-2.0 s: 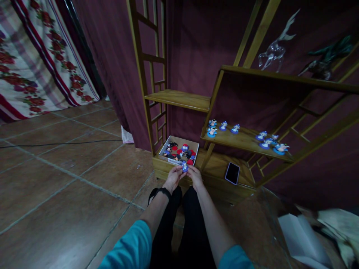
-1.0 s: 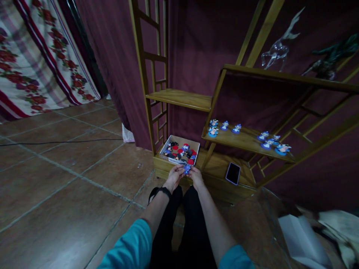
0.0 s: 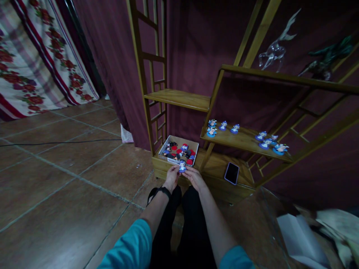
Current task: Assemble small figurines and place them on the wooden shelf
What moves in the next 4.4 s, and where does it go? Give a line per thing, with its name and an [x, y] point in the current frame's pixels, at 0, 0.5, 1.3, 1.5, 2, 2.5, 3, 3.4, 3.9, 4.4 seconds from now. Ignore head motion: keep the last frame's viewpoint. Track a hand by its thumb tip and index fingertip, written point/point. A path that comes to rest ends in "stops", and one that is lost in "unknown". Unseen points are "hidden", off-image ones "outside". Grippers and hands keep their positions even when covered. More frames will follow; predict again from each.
left hand: [180, 166]/[179, 168] [183, 168]/[182, 166] stops

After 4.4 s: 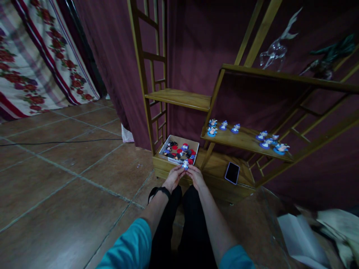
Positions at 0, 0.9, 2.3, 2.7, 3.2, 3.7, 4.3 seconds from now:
left hand: [185, 169]/[184, 165] [187, 171]/[184, 164] [186, 171]/[183, 164] [185, 171]/[183, 165] [183, 168]/[184, 165] [180, 166]/[183, 167] [178, 165]/[183, 168]

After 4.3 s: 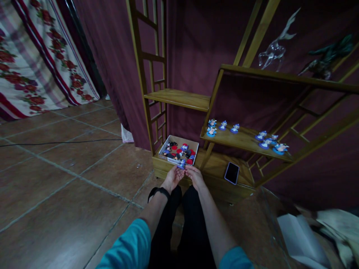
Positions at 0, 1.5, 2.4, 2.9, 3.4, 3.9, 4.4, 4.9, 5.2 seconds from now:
purple and white figurine on round base: [182, 164] [187, 167] [188, 166] [192, 166] [222, 143] [232, 134] [222, 132] stops
left hand: [178, 165]/[182, 168] [186, 172]/[184, 166] [187, 173]/[185, 166] [186, 170]/[186, 165] stops
right hand: [187, 170]/[186, 167] [190, 167]/[189, 164] [189, 167]/[189, 162] [192, 167]/[193, 162] [222, 145]/[224, 138] [231, 134]/[233, 129] [222, 133]/[223, 127] stops

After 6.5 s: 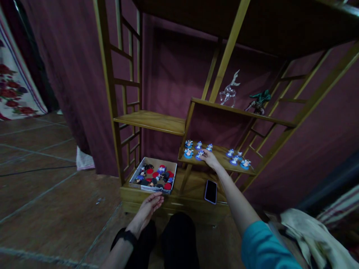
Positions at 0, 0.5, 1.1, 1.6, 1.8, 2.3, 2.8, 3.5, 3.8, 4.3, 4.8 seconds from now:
small purple and white figurine: [140, 178] [140, 178] [140, 178] [140, 178] [140, 178] [140, 178] [139, 177] [151, 176] [157, 175] [145, 169] [143, 169]
left hand: [161, 198]/[161, 194] [159, 198]/[161, 193] [158, 197]/[159, 193] [153, 197]/[154, 193] [148, 199]/[148, 193] [137, 180]/[134, 177] [129, 175]/[127, 171] [141, 172]/[141, 170] [158, 176]/[158, 174] [148, 170]/[145, 170] [144, 169]/[143, 169]
right hand: [199, 157]/[198, 152] [198, 159]/[199, 150] [198, 160]/[199, 151] [206, 169]/[206, 164] [185, 186]/[183, 184] [163, 182]/[159, 182] [140, 178]/[139, 177] unknown

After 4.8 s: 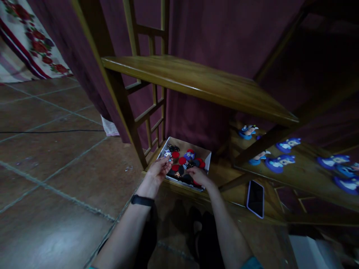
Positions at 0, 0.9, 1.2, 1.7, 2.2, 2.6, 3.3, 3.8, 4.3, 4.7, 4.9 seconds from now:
small purple and white figurine: [168, 156] [172, 156] [172, 156] [169, 154] [169, 155] [160, 154] [157, 153] [157, 153] [166, 154] [181, 167] [181, 168]
left hand: [170, 157]/[169, 156] [173, 159]/[173, 157] [173, 158]/[173, 157] [171, 157]/[171, 156] [170, 157]/[170, 156] [162, 156]/[162, 154] [159, 155]/[159, 154] [158, 154]/[159, 154] [169, 156]/[168, 156] [186, 171]/[182, 165] [186, 172]/[181, 166]
right hand: [190, 174]/[185, 173] [188, 179]/[180, 175] [199, 167]/[194, 160] [189, 176]/[188, 165] [200, 167]/[196, 159] [195, 165]/[192, 155] [190, 158]/[187, 156] [188, 159]/[186, 153] [188, 158]/[187, 158] [188, 168]/[183, 171] [188, 167]/[184, 170]

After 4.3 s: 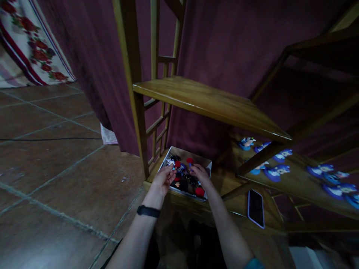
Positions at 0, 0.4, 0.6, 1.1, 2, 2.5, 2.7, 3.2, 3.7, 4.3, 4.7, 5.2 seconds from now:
small purple and white figurine: [171, 164] [186, 176] [186, 177] [191, 174] [193, 172] [193, 172] [193, 172] [192, 173] [191, 173] stops
round purple figurine base: hidden [189, 184] [189, 183] [189, 180] [189, 175] stops
left hand: [174, 165]/[173, 166] [191, 180]/[186, 175] [191, 181]/[185, 175] [194, 182]/[191, 175] [190, 180]/[186, 171] [190, 179]/[185, 172] [189, 179]/[185, 173] [187, 178]/[185, 175] [185, 178]/[183, 175] stops
right hand: [191, 168]/[190, 167] [192, 177]/[188, 181] [192, 177]/[188, 180] [193, 175]/[191, 173] [193, 175]/[192, 169] [192, 175]/[192, 170] [193, 175]/[192, 170] [193, 176]/[191, 171] [191, 176]/[190, 171] [190, 176]/[188, 173] [191, 175]/[190, 167] [190, 176]/[188, 170]

